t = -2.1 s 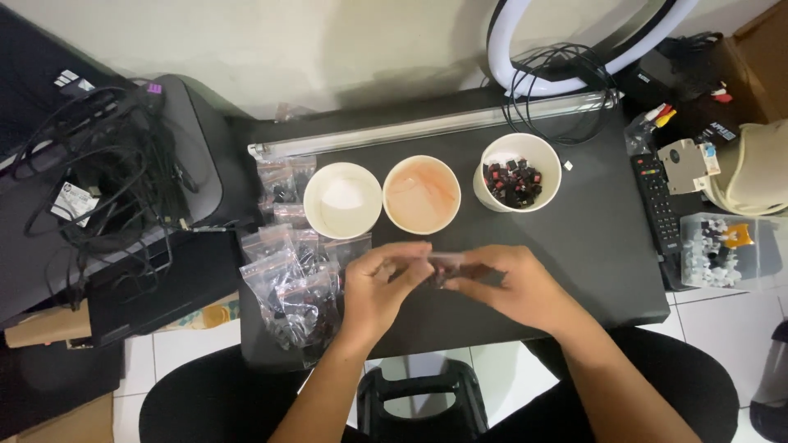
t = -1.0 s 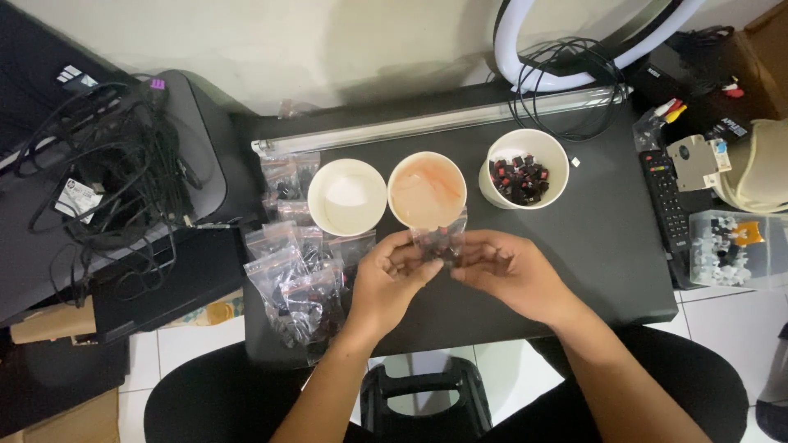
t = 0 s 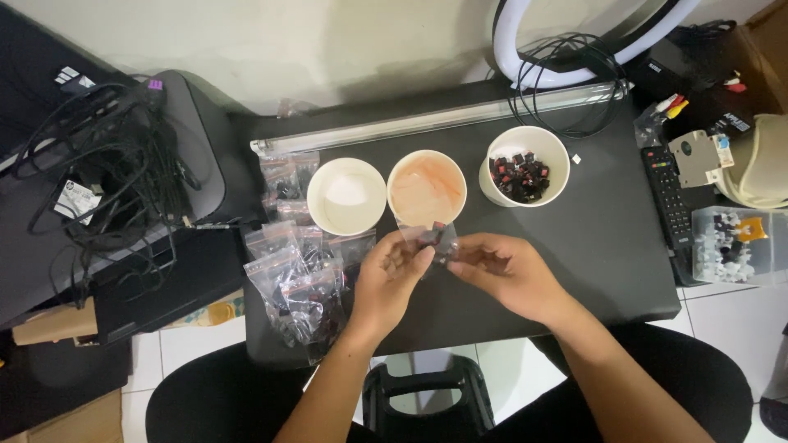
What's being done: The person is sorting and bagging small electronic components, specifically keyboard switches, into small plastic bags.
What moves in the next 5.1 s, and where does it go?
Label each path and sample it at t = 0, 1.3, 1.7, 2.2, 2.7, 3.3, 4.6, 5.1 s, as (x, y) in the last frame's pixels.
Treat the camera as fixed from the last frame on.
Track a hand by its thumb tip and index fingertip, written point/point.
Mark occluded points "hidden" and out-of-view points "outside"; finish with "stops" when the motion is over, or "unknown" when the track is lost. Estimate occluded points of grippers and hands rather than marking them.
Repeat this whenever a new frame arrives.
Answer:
small zip bag of switches: (432, 244) (428, 249) (430, 252) (435, 254) (431, 258) (422, 253) (372, 289) (359, 286)
left hand: (437, 249)/(425, 232) (445, 251)/(437, 238) (445, 250)/(441, 249) (443, 255)/(441, 248) (439, 258)/(428, 246) (417, 258)/(409, 242) (353, 295)/(349, 269) (371, 297)/(366, 267)
right hand: (448, 270)/(439, 247) (448, 265)/(443, 250) (450, 271)/(445, 259) (443, 267)/(438, 251) (445, 279)/(440, 257) (441, 265)/(434, 245) (373, 287)/(374, 265) (385, 282)/(386, 271)

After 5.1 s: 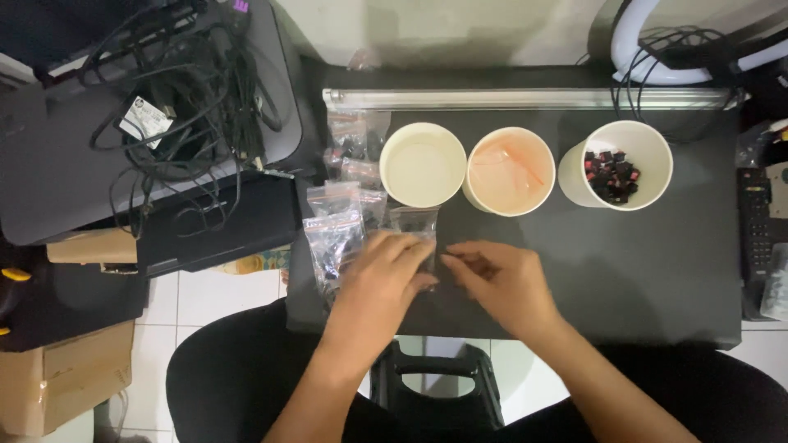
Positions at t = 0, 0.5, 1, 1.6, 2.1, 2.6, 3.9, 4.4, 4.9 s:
white paper cup for switches: (621, 165) (621, 165) (621, 165) (620, 169) (614, 196) (618, 179) (603, 201) (605, 204) (605, 208)
pile of black and red switches: (612, 176) (612, 176) (612, 176) (610, 179) (609, 191) (610, 196) (563, 242) (568, 250) (568, 250)
left hand: (436, 277)/(437, 245) (509, 264)/(517, 253) (526, 272)/(532, 267) (518, 274)/(524, 268) stops
right hand: (450, 264)/(451, 253) (559, 243)/(554, 235) (624, 207)/(622, 201) (646, 183)/(651, 231) (637, 214)/(637, 261) (648, 215)/(627, 248) (635, 230)/(625, 258) stops

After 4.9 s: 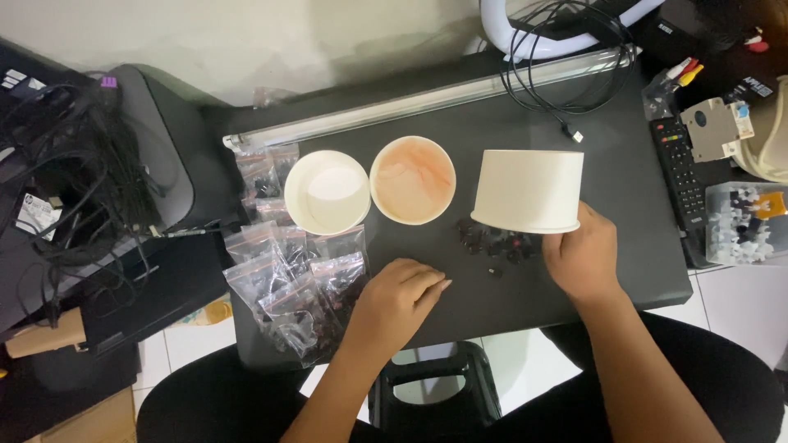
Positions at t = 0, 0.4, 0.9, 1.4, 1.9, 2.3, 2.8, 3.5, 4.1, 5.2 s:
white paper cup for switches: (528, 191) (537, 170) (523, 162) (525, 184) (528, 204) (536, 181) (516, 164) (511, 145) stops
left hand: (446, 281)/(445, 278) (445, 283)/(448, 278) (447, 285)/(448, 279) (446, 283)/(445, 279) (446, 283)/(446, 278) (447, 284)/(448, 279) (446, 287)/(446, 283) (438, 281)/(440, 278) (427, 273)/(427, 268) (409, 246)/(404, 235)
right hand: (561, 211)/(558, 233) (568, 200)/(561, 244) (544, 183)/(541, 227) (567, 199)/(563, 223) (569, 212)/(565, 223) (578, 200)/(570, 229) (545, 175)/(550, 221) (540, 190)/(543, 231) (463, 237)/(468, 230) (469, 251)/(470, 241)

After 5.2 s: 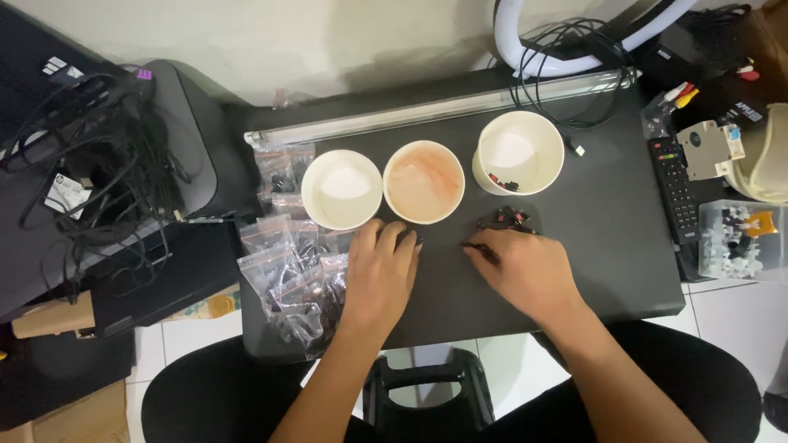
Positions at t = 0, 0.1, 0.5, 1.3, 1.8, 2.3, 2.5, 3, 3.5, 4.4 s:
pile of black and red switches: (507, 221) (507, 221) (507, 221) (507, 221) (507, 221) (507, 221) (507, 221) (507, 221) (507, 221) (533, 236)
small batch of black switches: hidden hidden (475, 251) (418, 261) (413, 252) stops
left hand: (418, 244)/(413, 234) (415, 245)/(409, 236) (409, 247)/(402, 236) (408, 257)/(404, 245) (428, 268)/(421, 256) (413, 262)/(407, 250) (415, 262)/(408, 249) (432, 266)/(431, 251) (439, 278)/(445, 246) (450, 284)/(456, 272)
right hand: (475, 252)/(475, 243) (474, 252)/(477, 244) (472, 256)/(473, 243) (431, 273)/(430, 262) (465, 254)/(467, 244) (473, 251)/(474, 241) (503, 230)/(507, 219) (463, 255)/(450, 221) (460, 259)/(461, 216) (494, 235)/(503, 194)

